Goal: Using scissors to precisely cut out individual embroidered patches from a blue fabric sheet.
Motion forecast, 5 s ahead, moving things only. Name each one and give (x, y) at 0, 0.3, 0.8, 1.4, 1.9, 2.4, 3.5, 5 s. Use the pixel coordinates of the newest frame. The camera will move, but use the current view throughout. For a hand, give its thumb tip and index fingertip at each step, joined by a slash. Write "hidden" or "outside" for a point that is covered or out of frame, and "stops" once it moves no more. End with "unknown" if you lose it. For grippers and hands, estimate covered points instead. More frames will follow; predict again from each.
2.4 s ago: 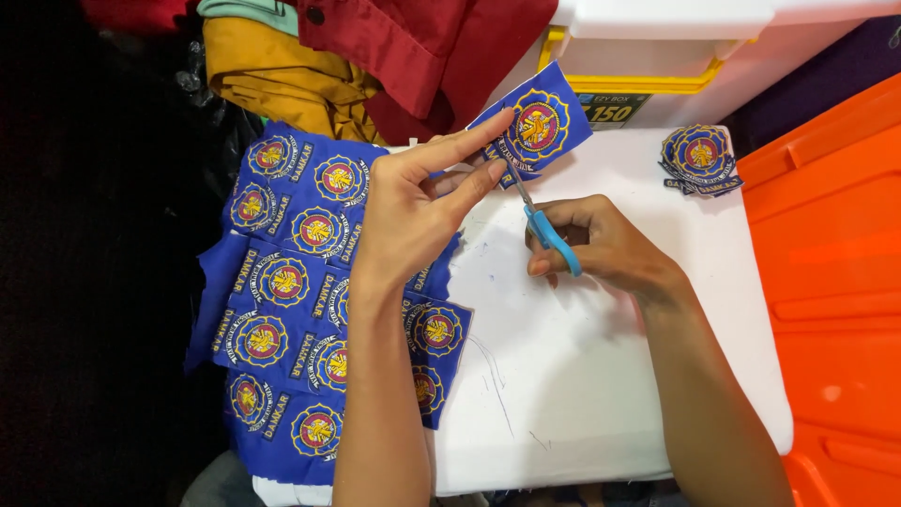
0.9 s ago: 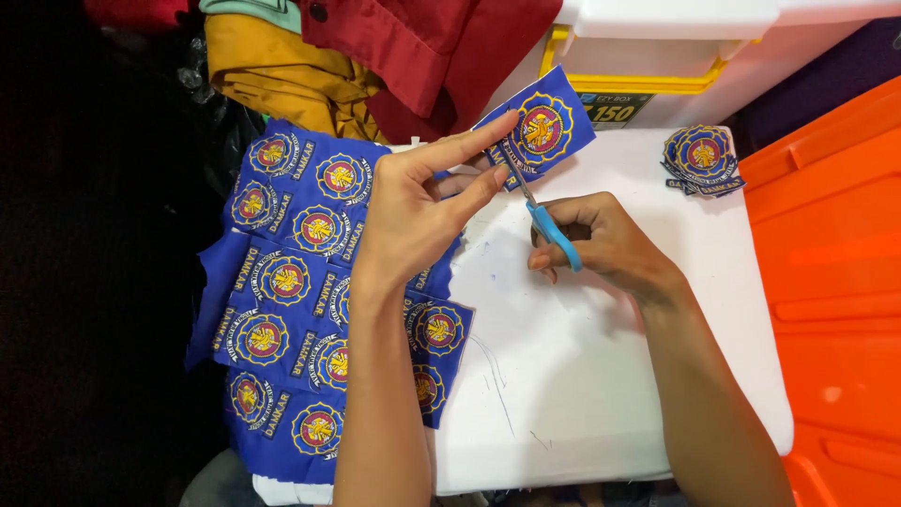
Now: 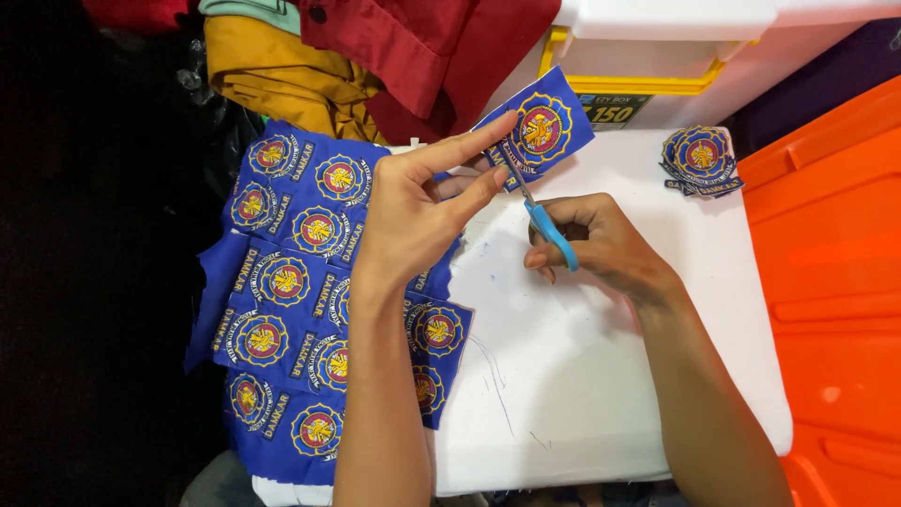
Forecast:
blue embroidered patch: (535, 131) (533, 129) (534, 126) (534, 114) (558, 133) (554, 142) (521, 125) (559, 180)
blue-handled scissors: (535, 213) (535, 211) (537, 216) (630, 155) (643, 169) (636, 177) (576, 225) (559, 246)
left hand: (505, 172)/(510, 120) (507, 172)/(508, 118) (505, 171)/(507, 114) (513, 167)/(499, 102) (536, 169)/(523, 139) (530, 166)/(515, 142) (496, 156)/(457, 130) (524, 174)/(534, 155)
right hand: (523, 259)/(548, 263) (523, 256)/(545, 263) (523, 264)/(542, 262) (570, 194)/(587, 198) (560, 183)/(596, 186) (555, 189)/(596, 192) (558, 281)/(589, 263) (546, 295)/(599, 264)

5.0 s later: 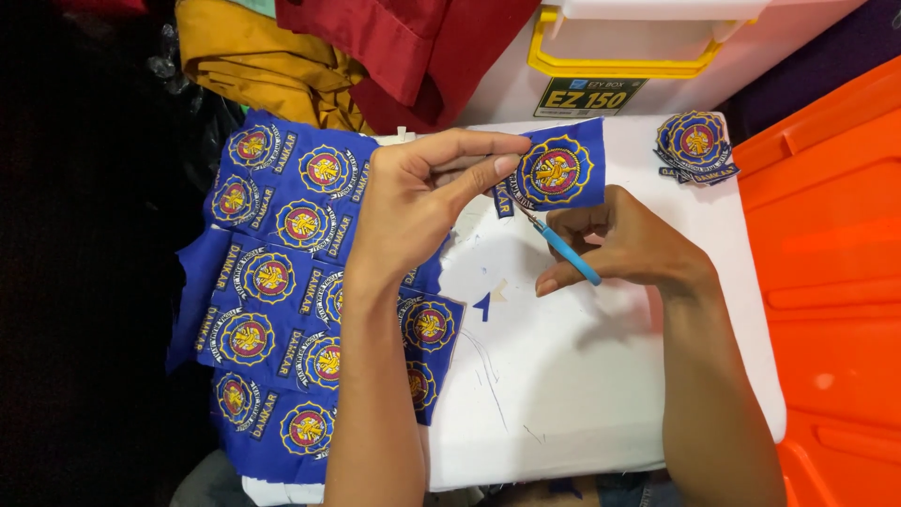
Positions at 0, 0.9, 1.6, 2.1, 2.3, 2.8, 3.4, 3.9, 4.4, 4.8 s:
blue embroidered patch: (549, 169) (545, 166) (543, 162) (535, 132) (529, 118) (517, 86) (530, 98) (541, 110) (537, 113) (534, 115)
blue-handled scissors: (550, 237) (547, 233) (547, 231) (545, 226) (546, 223) (543, 241) (541, 218) (547, 210) stops
left hand: (512, 163)/(522, 142) (507, 158)/(518, 141) (505, 157)/(516, 136) (499, 146)/(501, 115) (495, 146)/(492, 104) (486, 137)/(467, 77) (500, 146)/(484, 87) (506, 151)/(500, 99) (503, 157)/(497, 100) (502, 157)/(497, 103)
right hand: (537, 288)/(591, 255) (533, 285)/(595, 250) (530, 283)/(586, 257) (526, 281)/(567, 262) (527, 277)/(566, 264) (538, 301)/(570, 280) (528, 276)/(551, 263) (528, 262)/(559, 252) (523, 263)/(569, 247) (523, 261)/(569, 247)

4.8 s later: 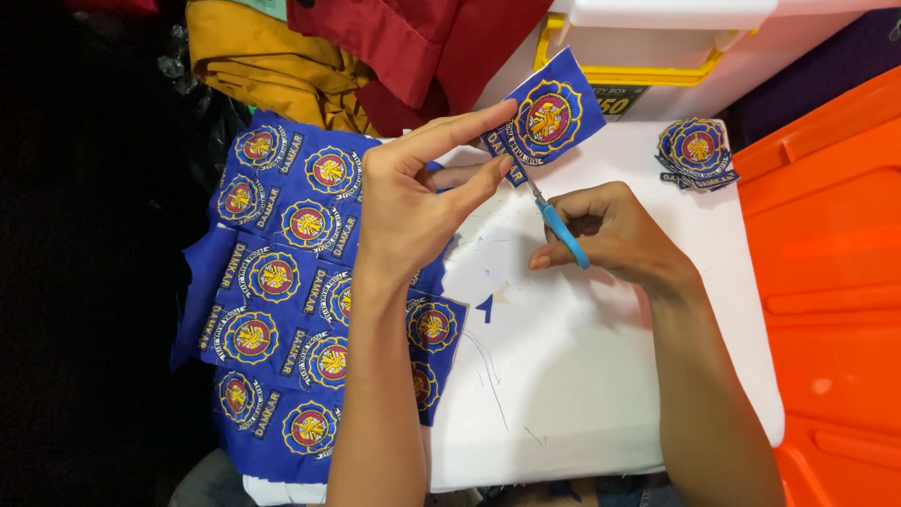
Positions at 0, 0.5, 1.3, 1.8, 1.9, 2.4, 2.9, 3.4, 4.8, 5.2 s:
blue embroidered patch: (542, 120) (541, 118) (535, 112) (530, 123) (535, 132) (541, 159) (541, 169) (543, 172) (528, 157) (527, 157)
blue-handled scissors: (548, 213) (548, 212) (551, 215) (565, 226) (563, 228) (556, 234) (551, 238) stops
left hand: (509, 161)/(505, 107) (508, 161)/(504, 105) (504, 156)/(499, 101) (493, 158)/(496, 107) (498, 165)/(502, 113) (501, 175)/(515, 131) (491, 182)/(522, 140) (490, 184)/(523, 144) (481, 169)/(504, 128) (478, 169)/(501, 126)
right hand: (527, 264)/(573, 250) (526, 264)/(573, 250) (532, 266)/(567, 256) (552, 280)/(600, 260) (549, 283)/(600, 260) (542, 288)/(588, 262) (540, 290)/(598, 258) (539, 289)/(602, 258) (541, 290)/(603, 266) (542, 288)/(606, 264)

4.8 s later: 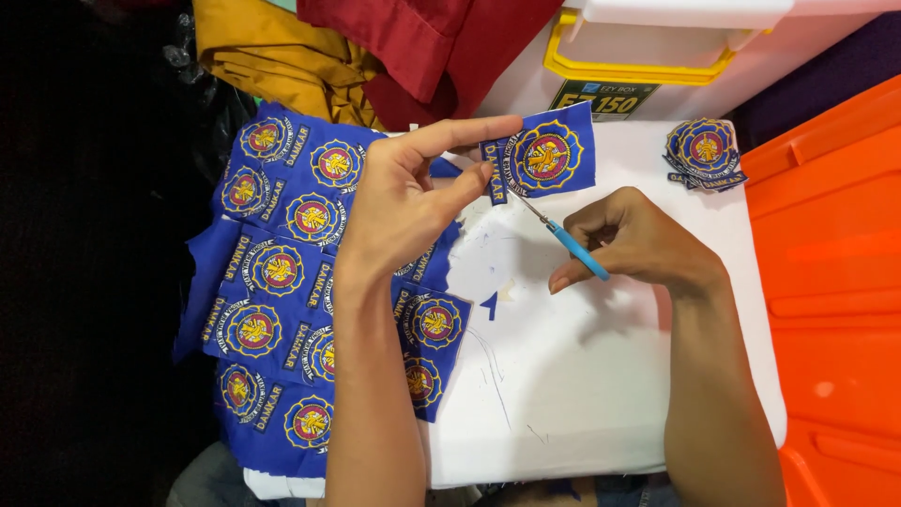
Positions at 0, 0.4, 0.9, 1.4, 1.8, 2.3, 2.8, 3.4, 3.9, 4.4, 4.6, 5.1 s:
blue embroidered patch: (539, 154) (538, 154) (536, 150) (537, 148) (532, 118) (532, 99) (536, 103) (535, 102) (532, 100) (535, 105) (535, 105) (527, 101)
blue-handled scissors: (556, 230) (555, 230) (558, 231) (557, 229) (561, 225) (557, 216) stops
left hand: (491, 165)/(516, 124) (488, 165)/(513, 121) (490, 162)/(509, 119) (488, 162)/(509, 114) (496, 161)/(494, 96) (512, 158)/(493, 82) (514, 157)/(496, 84) (512, 158)/(494, 80) (510, 156)/(489, 81) (512, 160)/(494, 84) (513, 159)/(495, 83) (504, 157)/(487, 80)
right hand: (547, 288)/(610, 265) (548, 286)/(613, 263) (550, 291)/(610, 261) (545, 287)/(614, 263) (547, 281)/(591, 265) (535, 267)/(597, 255) (533, 264)/(582, 262) (532, 264)/(586, 256) (531, 262)/(578, 261) (532, 265)/(582, 259) (530, 264)/(577, 261) (537, 269)/(588, 258)

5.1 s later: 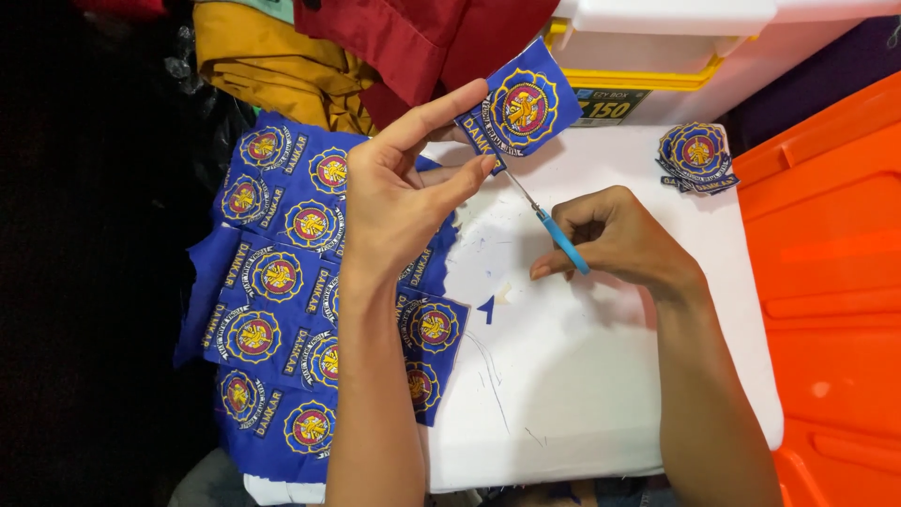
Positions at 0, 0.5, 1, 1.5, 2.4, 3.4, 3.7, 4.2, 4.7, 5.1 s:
blue embroidered patch: (518, 108) (520, 128) (498, 106) (503, 118) (491, 151) (496, 157) (495, 160) (496, 150) (513, 163) (516, 161)
blue-handled scissors: (548, 221) (552, 224) (560, 222) (560, 204) (551, 209) (546, 216) (547, 212) (574, 176) (605, 196) (591, 203)
left hand: (497, 163)/(479, 88) (488, 162)/(487, 104) (466, 131)/(436, 74) (489, 149)/(487, 124) (519, 156)/(500, 133) (520, 159)/(511, 134) (517, 155)/(507, 150) (517, 144)/(502, 100) (533, 155)/(531, 148) (559, 158)/(542, 150)
right hand: (532, 273)/(582, 261) (536, 275)/(594, 262) (542, 273)/(588, 254) (534, 255)/(559, 242) (534, 260)/(548, 247) (536, 265)/(539, 255) (536, 260)/(541, 256) (542, 215)/(554, 231) (552, 182)/(590, 203) (553, 187)/(577, 208)

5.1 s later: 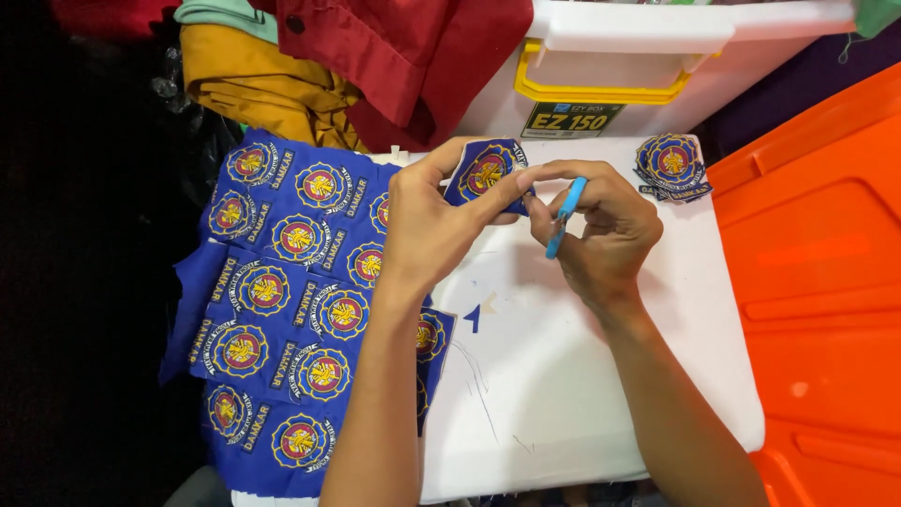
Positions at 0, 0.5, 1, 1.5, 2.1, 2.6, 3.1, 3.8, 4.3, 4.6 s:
blue embroidered patch: (491, 175) (463, 174) (461, 182) (466, 179) (465, 178) (462, 175) (465, 177) (468, 178) (448, 163) (449, 161)
blue-handled scissors: (565, 214) (555, 208) (529, 218) (531, 219) (531, 216) (535, 209) (530, 217) (544, 205) (530, 219) (525, 225)
left hand: (531, 172)/(516, 164) (498, 175)/(499, 165) (498, 181)/(496, 179) (501, 177)/(501, 164) (500, 179)/(498, 173) (498, 174)/(498, 158) (499, 175)/(498, 159) (486, 166)/(497, 172) (478, 172)/(466, 148) (479, 169)/(469, 150)
right hand: (529, 199)/(551, 219) (517, 249)/(543, 250) (500, 268)/(536, 261) (501, 266)/(541, 261) (499, 263)/(551, 260) (501, 250)/(548, 256) (498, 262)/(536, 261) (508, 247)/(542, 253) (505, 269)/(534, 262) (501, 273)/(531, 262)

